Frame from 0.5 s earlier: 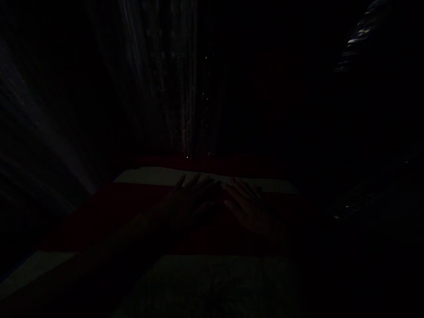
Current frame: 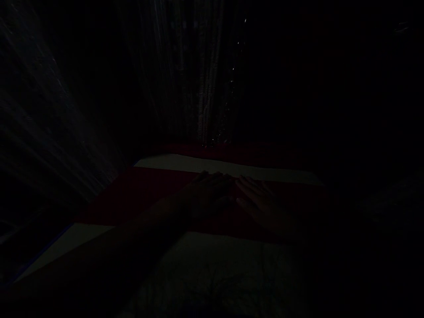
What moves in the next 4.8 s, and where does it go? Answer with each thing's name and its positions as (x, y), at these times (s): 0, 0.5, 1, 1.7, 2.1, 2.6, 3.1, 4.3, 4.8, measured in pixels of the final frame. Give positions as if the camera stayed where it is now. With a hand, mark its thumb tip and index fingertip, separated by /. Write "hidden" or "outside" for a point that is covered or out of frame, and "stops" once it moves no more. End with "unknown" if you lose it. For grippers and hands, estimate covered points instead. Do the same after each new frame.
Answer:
left hand: (234, 200)/(233, 181) (233, 197)/(232, 179) (232, 194)/(230, 176) (233, 197)/(229, 179) (233, 198)/(229, 179) (232, 198)/(228, 179) (233, 198)/(229, 179) (234, 197)/(228, 178) (226, 161)/(226, 154)

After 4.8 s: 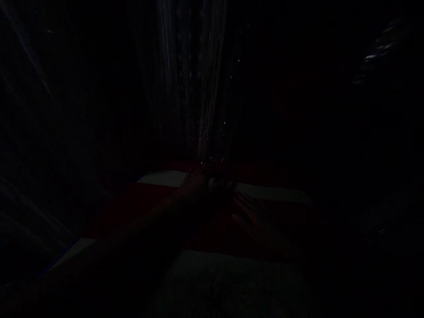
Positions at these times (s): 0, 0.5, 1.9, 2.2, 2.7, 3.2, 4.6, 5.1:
right hand: (234, 215)/(234, 197) (232, 215)/(233, 195) (239, 211)/(235, 195) (238, 213)/(235, 197) (243, 211)/(239, 197) (243, 213)/(239, 198) (243, 211)/(240, 195) (241, 213)/(238, 197)

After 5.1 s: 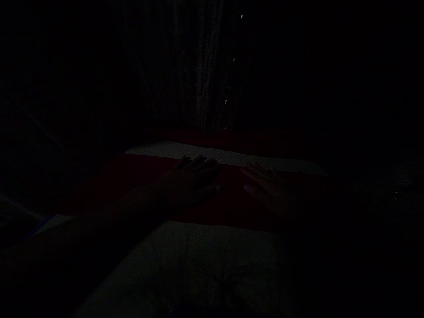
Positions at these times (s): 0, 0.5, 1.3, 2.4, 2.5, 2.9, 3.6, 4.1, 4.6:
left hand: (223, 188)/(221, 167) (223, 186)/(220, 165) (223, 190)/(221, 167) (228, 193)/(227, 169) (228, 195)/(228, 169) (228, 196)/(227, 170) (228, 193)/(225, 168) (228, 192)/(226, 168) (225, 191)/(223, 169)

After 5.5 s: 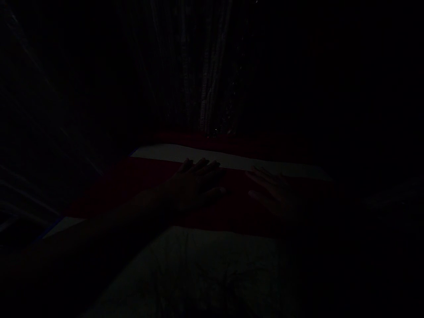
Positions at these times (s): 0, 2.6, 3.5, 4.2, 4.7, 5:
left hand: (229, 192)/(225, 171) (225, 176)/(223, 172) (227, 190)/(226, 171) (228, 189)/(224, 169) (225, 188)/(223, 170) (224, 188)/(222, 171)
right hand: (248, 192)/(245, 174) (268, 173)/(267, 175) (254, 190)/(250, 174) (257, 188)/(253, 172) stops

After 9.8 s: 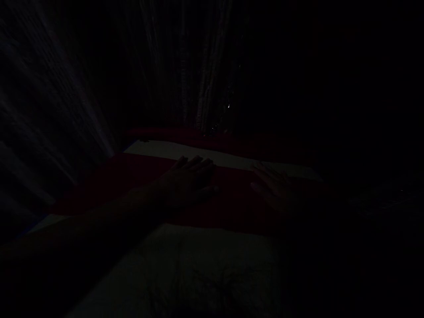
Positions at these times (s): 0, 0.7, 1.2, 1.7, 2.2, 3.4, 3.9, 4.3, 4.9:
left hand: (220, 190)/(215, 166) (232, 199)/(229, 170) (227, 201)/(226, 173) (223, 196)/(221, 170) (218, 186)/(212, 164) (221, 189)/(216, 165) (218, 185)/(214, 166) (222, 190)/(219, 168) (216, 187)/(218, 167)
right hand: (252, 184)/(249, 169) (235, 186)/(235, 167) (242, 189)/(240, 171) (250, 186)/(246, 172) (262, 182)/(259, 169) (248, 190)/(247, 172) stops

